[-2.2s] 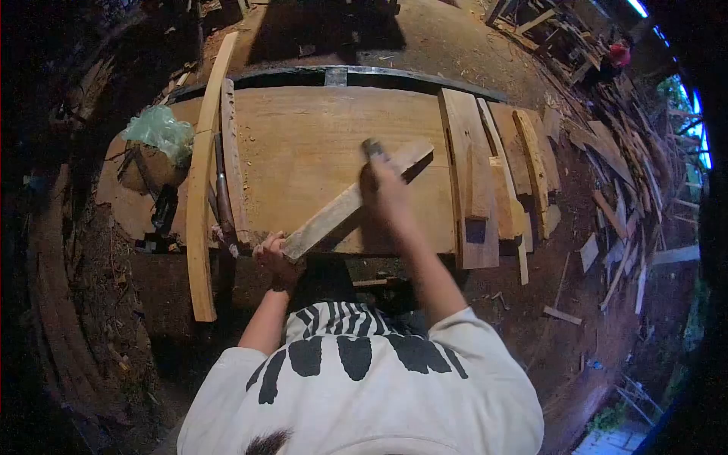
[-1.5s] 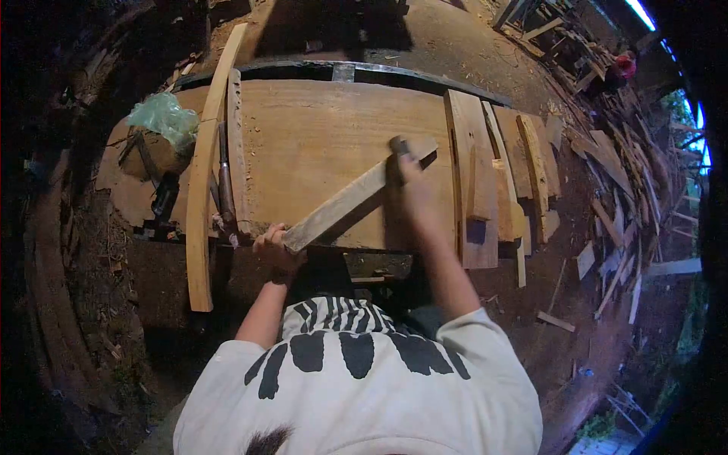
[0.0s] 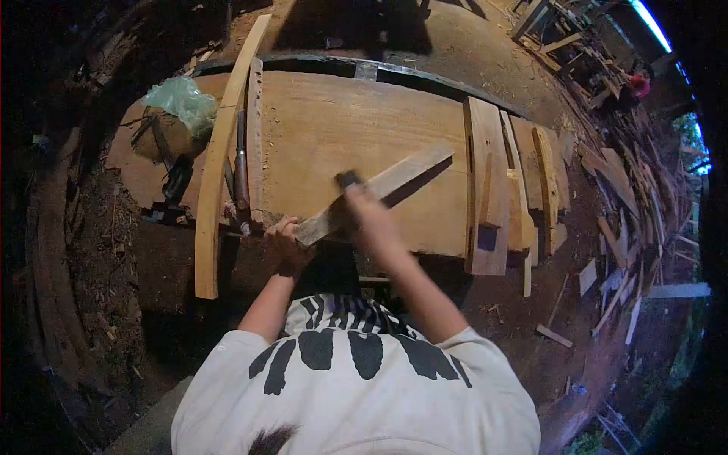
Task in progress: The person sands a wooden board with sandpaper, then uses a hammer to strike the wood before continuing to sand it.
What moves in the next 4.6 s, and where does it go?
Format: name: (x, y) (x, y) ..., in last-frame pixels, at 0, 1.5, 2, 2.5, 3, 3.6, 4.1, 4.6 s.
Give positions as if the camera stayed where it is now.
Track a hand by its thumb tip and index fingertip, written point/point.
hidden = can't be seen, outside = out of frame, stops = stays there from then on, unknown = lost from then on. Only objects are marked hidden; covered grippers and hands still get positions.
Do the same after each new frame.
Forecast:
short pale wooden board: (378, 189) (378, 189) (372, 194) (371, 194) (376, 192) (376, 170) (373, 174) (379, 178)
dark folded sandpaper: (350, 185) (307, 223) (447, 146) (391, 164) (459, 160) stops
left hand: (315, 238)/(298, 223) (312, 235)/(296, 226) (316, 237)/(297, 224) (315, 239)/(296, 222) (319, 240)/(303, 224) (338, 241)/(337, 227) (344, 249)/(343, 236) (346, 247)/(350, 238)
right hand: (352, 211)/(352, 186) (324, 235)/(316, 214) (436, 166)/(442, 153) (381, 196)/(383, 174) (447, 167)/(456, 160) (454, 166)/(456, 164) stops

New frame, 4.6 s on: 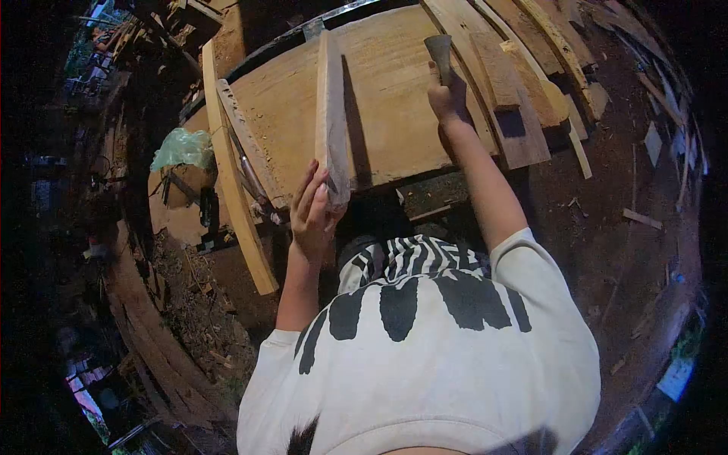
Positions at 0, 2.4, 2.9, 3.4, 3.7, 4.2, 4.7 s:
short pale wooden board: (332, 116) (344, 115) (340, 123) (341, 121) (338, 124) (347, 118) (345, 99)
dark folded sandpaper: (439, 56) (314, 111) (356, 34) (321, 83) (331, 59) (373, 31) (394, 27)
left hand: (343, 195)/(327, 186) (343, 200)/(309, 190) (345, 201)/(316, 190) (346, 201)/(311, 186) (347, 201)/(308, 189) (342, 197)/(318, 188) (356, 183)/(332, 154)
right hand: (432, 63)/(434, 64) (327, 132)/(323, 127) (350, 53)/(346, 44) (330, 89)/(325, 94) (334, 90)/(330, 84) (368, 56)/(373, 56) (388, 36)/(393, 40)

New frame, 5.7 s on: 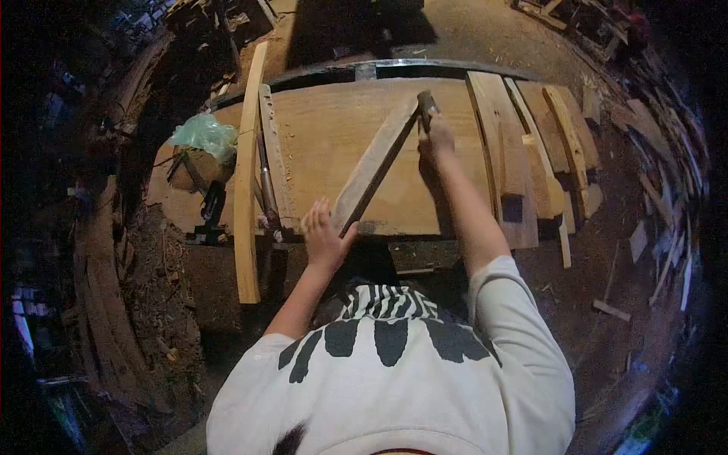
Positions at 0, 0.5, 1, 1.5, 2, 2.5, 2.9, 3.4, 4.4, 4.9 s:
short pale wooden board: (375, 159) (368, 159) (363, 173) (362, 176) (367, 171) (370, 163) (362, 175) (363, 167) (362, 176) (372, 165)
dark folded sandpaper: (428, 109) (341, 165) (397, 111) (397, 110) (397, 110) (319, 209) (388, 95) (339, 154) (398, 93) (331, 173)
left hand: (356, 222)/(330, 200) (341, 228)/(321, 216) stops
right hand: (419, 116)/(424, 125) (354, 182)/(345, 167) (394, 128)/(391, 108) (398, 127)/(394, 107) (392, 125)/(393, 107) (343, 214)/(329, 201) (376, 121)/(374, 117) (349, 174)/(342, 164) (396, 109)/(397, 110) (345, 197)/(338, 182)

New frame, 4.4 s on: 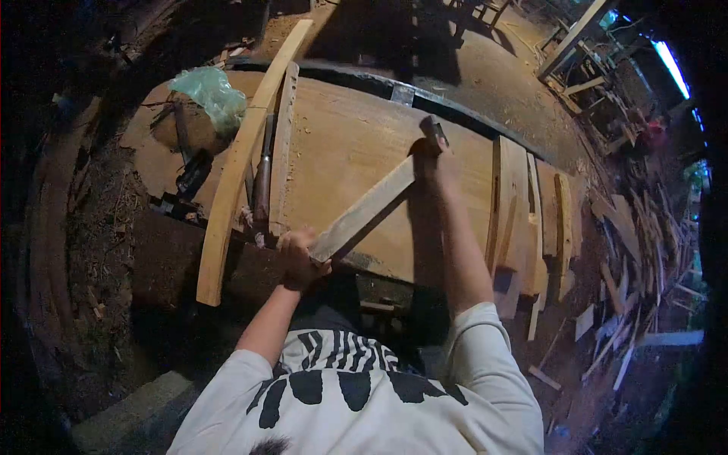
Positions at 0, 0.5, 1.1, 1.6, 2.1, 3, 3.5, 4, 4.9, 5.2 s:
dark folded sandpaper: (433, 132) (344, 192) (324, 219) (405, 157) (412, 157) (446, 154) (341, 206) (375, 182) (315, 242) (434, 146)
right hand: (426, 147)/(424, 147) (350, 222)/(348, 204) (335, 239)/(330, 214) (410, 162)/(402, 162) (416, 172)/(406, 171) (444, 177)/(442, 177) (351, 233)/(346, 215) (382, 207)/(376, 190) (331, 264)/(321, 239) (423, 159)/(417, 164)

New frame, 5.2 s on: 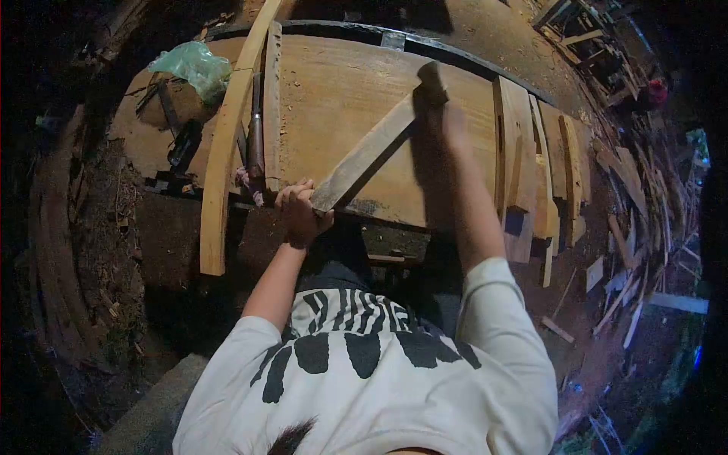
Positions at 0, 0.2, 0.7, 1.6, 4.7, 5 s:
short pale wooden board: (375, 149) (375, 148) (384, 149) (411, 121) (375, 141) (374, 150)
dark folded sandpaper: (431, 84) (423, 89) (458, 156) (472, 159) (302, 185) (425, 79)
left hand: (334, 209)/(313, 190) (334, 210)/(312, 190) (335, 214)/(321, 191) (439, 133)/(425, 108) (327, 197)/(316, 183) (336, 212)/(311, 193)
right hand: (420, 98)/(415, 104) (414, 107)/(419, 102) (441, 193)/(445, 186) (467, 187)/(479, 167) (317, 212)/(312, 183) (418, 89)/(412, 92)

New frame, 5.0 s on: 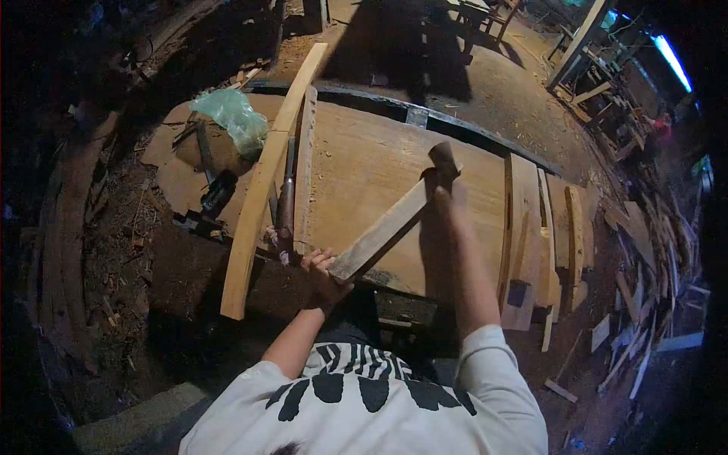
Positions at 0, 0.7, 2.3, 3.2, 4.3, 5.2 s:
dark folded sandpaper: (444, 163) (408, 176) (428, 169) (429, 174) (337, 266) (343, 266)
left hand: (355, 279)/(333, 260) (355, 275)/(336, 259) (355, 281)/(332, 260) (352, 282)/(336, 258) (339, 270)/(330, 257) (355, 276)/(335, 259)
right hand: (437, 172)/(431, 174) (411, 189)/(401, 188) (431, 177)/(420, 180) (422, 200)/(427, 187) (349, 291)/(341, 270) (354, 295)/(346, 271)

